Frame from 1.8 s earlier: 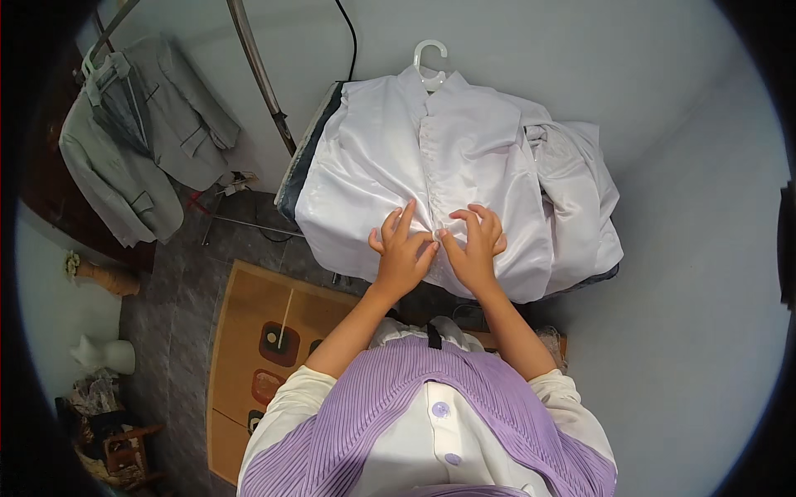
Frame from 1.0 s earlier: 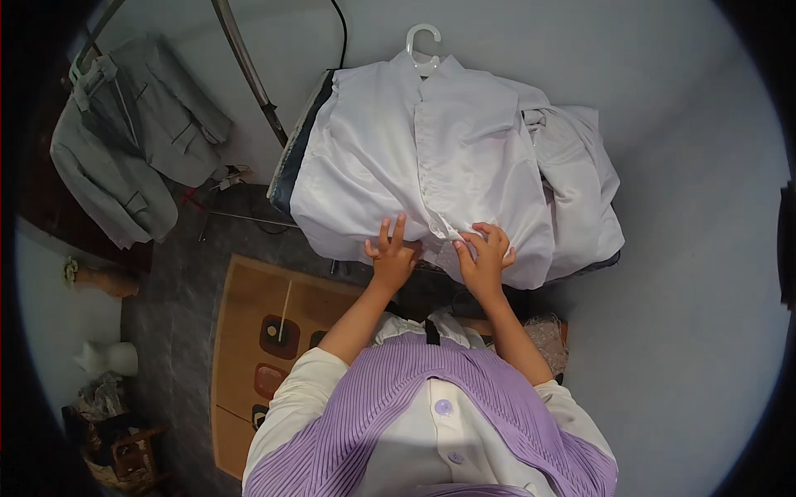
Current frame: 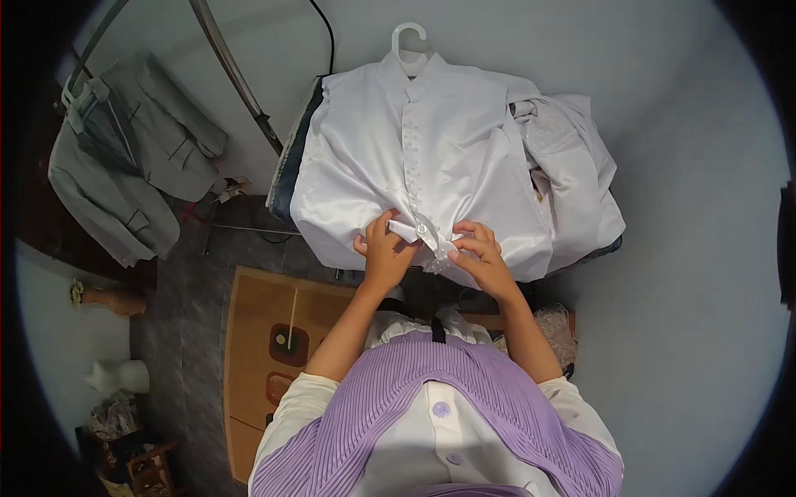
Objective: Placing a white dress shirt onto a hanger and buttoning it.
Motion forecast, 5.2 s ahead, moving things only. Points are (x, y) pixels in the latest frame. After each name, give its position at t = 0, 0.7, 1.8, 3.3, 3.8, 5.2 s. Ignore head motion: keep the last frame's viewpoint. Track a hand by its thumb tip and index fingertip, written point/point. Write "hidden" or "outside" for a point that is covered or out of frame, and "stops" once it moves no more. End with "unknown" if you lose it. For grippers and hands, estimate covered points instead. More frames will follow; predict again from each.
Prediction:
left hand: (422, 246)/(415, 239) (442, 257)/(438, 254) (443, 273)/(442, 263) (431, 269)/(425, 259) (427, 262)/(419, 261) (432, 280)/(431, 278)
right hand: (448, 257)/(448, 249) (444, 273)/(451, 260) (440, 266)/(438, 227) (469, 252)/(475, 251) (470, 262)/(475, 260) (444, 280)/(446, 273)

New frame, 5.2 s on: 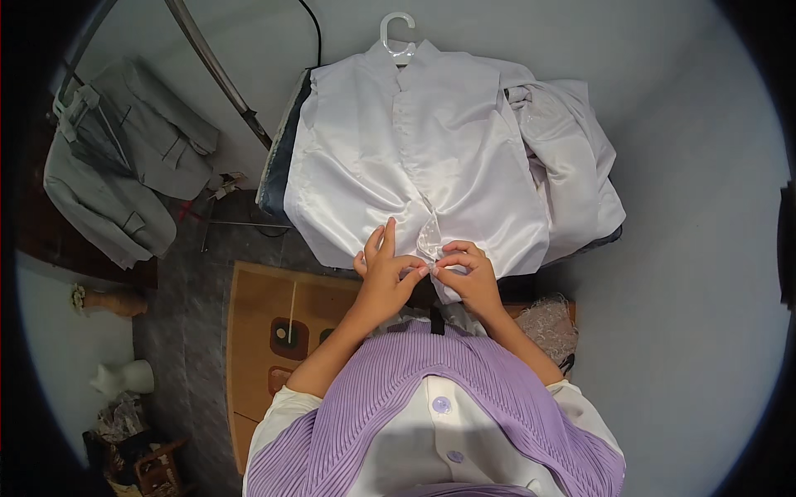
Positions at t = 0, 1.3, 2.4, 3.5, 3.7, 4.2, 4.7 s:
white sleeveless satin shirt: (413, 155) (414, 155) (413, 157) (400, 148) (402, 146) (399, 128) (437, 133)
white plastic hanger: (396, 46) (396, 46) (396, 46) (396, 46) (396, 46) (450, 10) outside
left hand: (423, 274)/(422, 271) (420, 260)/(422, 264) (431, 269)/(423, 270) (327, 205)/(296, 191) (321, 195)/(299, 191) (279, 199)/(285, 208) (276, 230)/(279, 221)
right hand: (436, 274)/(438, 267) (430, 275)/(435, 269) (443, 261)/(443, 257) (418, 89)/(419, 86) (413, 63)/(424, 48) (465, 21)/(472, 22) outside

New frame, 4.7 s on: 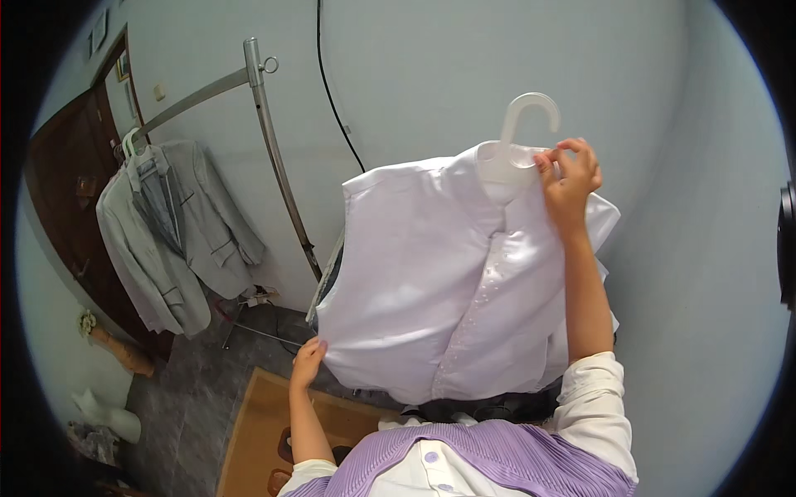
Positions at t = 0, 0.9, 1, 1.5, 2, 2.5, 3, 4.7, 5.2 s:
white sleeveless satin shirt: (458, 280) (441, 346) (441, 345) (456, 359) (473, 352) (463, 356) (444, 359) (413, 250) (415, 278)
white plastic hanger: (511, 152) (408, 258) (416, 261) (450, 283) (488, 277) (459, 289) (437, 293) (407, 146) (402, 180)
left hand: (319, 344)/(321, 337) (403, 220)/(397, 226) (407, 220)/(400, 226) (458, 240)/(451, 243) (383, 301)/(367, 292) (432, 294)/(428, 267) (447, 264)/(442, 265) (404, 111)/(405, 116) (401, 163)/(403, 148)
right hand: (531, 157)/(537, 161) (482, 282)/(495, 269) (497, 297)/(511, 296) (476, 290)/(485, 264) (513, 241)/(514, 248) (487, 260)/(490, 262) (503, 325)/(507, 322) (451, 283)/(468, 262) (456, 286)/(475, 267)

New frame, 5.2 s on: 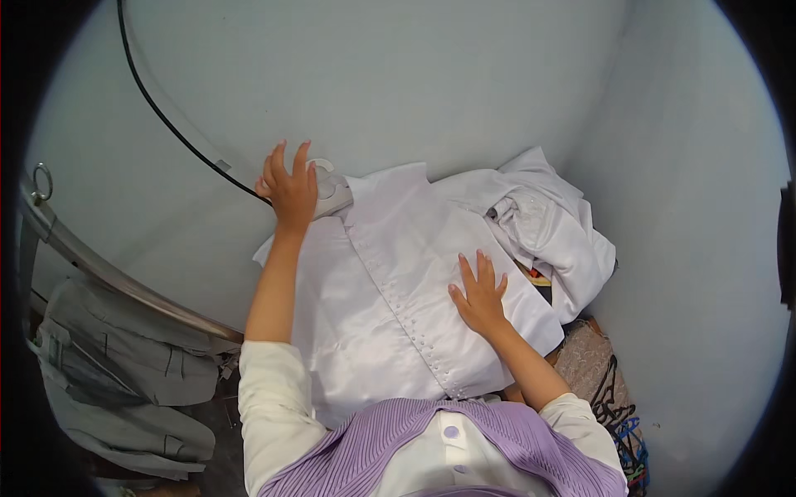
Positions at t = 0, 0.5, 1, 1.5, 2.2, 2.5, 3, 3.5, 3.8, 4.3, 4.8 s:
white sleeveless satin shirt: (396, 296) (403, 312) (417, 310) (411, 315) (412, 321) (406, 308) (399, 294) (393, 294) (394, 299) (388, 316) (391, 318)
left hand: (315, 167)/(311, 147) (416, 266)/(416, 240) (436, 259)/(438, 232) (452, 236)/(448, 207) (442, 220)/(426, 188) (413, 259)/(395, 221) (405, 271)/(387, 244) (410, 271)/(393, 244) (398, 265)/(390, 242) (423, 364)/(407, 343) (345, 427)/(313, 431)
right hand: (452, 288)/(462, 256) (433, 293)/(435, 267) (535, 333)/(558, 317) (540, 345)/(561, 338) (510, 365)/(544, 348) (478, 385)/(492, 367) (417, 268)/(414, 237) (425, 247)/(416, 223) (416, 272)/(414, 241) (398, 298)/(386, 277) (401, 294)/(390, 268)

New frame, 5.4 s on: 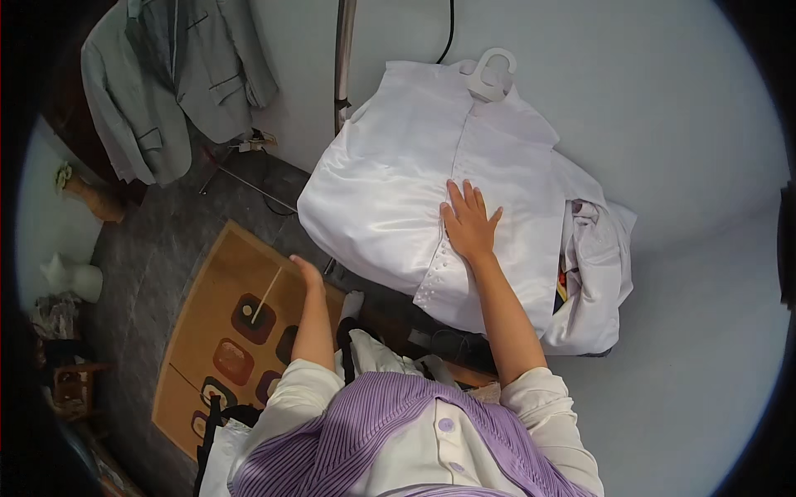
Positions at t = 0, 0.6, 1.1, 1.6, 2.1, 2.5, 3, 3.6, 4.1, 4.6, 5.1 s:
white sleeveless satin shirt: (442, 193) (450, 208) (458, 196) (461, 171) (476, 158) (468, 160) (491, 168) (509, 194) (497, 214) (487, 117) (487, 117)
white embroidered jacket: (597, 258) (597, 258) (597, 258) (597, 258) (597, 258) (597, 258) (597, 258) (618, 280) (643, 314) (663, 393) (582, 484)
left hand: (309, 242)/(313, 246) (358, 265)/(339, 259) (355, 290)/(339, 283) (434, 169)/(443, 137) (446, 136)/(441, 109) (436, 103)/(419, 82) (462, 117)/(449, 85) (483, 212)/(499, 194) (479, 208)/(495, 189) (555, 340)/(603, 305) (490, 425)/(513, 414)
right hand: (459, 211)/(467, 189) (466, 212)/(475, 190) (484, 214)/(493, 193) (494, 171)/(503, 151) (483, 179)/(488, 161) (482, 179)/(486, 162) (490, 175)/(502, 158) (595, 250)/(606, 253) (683, 372)/(689, 378) (711, 424)/(707, 429) outside

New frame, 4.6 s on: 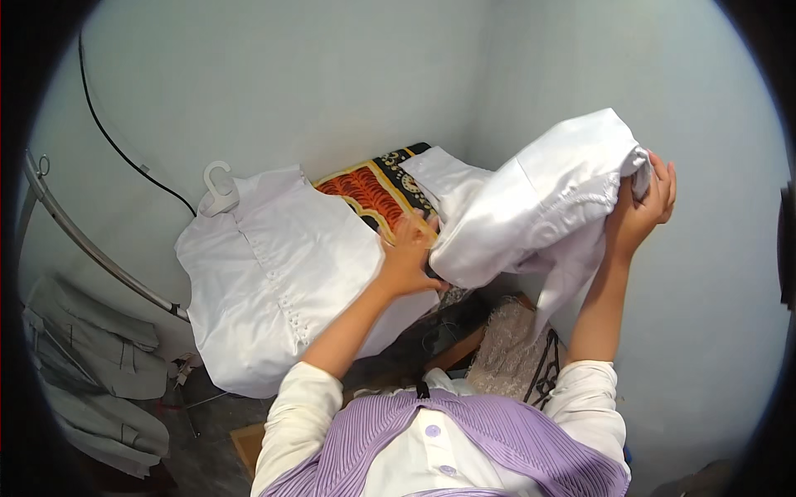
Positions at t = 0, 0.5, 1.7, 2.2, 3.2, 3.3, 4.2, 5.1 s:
white embroidered jacket: (541, 211) (531, 378) (240, 451) (313, 254) (341, 247) (340, 248) (335, 244) (332, 243)
left hand: (437, 281)/(431, 222) (423, 405)/(423, 384) (126, 375)/(125, 381) (193, 228)/(182, 233) (332, 245)/(329, 251) (337, 246)/(331, 254) (333, 243)/(332, 245) (315, 238)/(305, 233)
right hand: (621, 162)/(628, 166) (686, 304)/(685, 299) (534, 241)/(531, 209) (412, 146)/(415, 132) (351, 246)/(345, 239) (349, 247)/(344, 241) (346, 248)/(342, 245) (359, 224)/(358, 210)

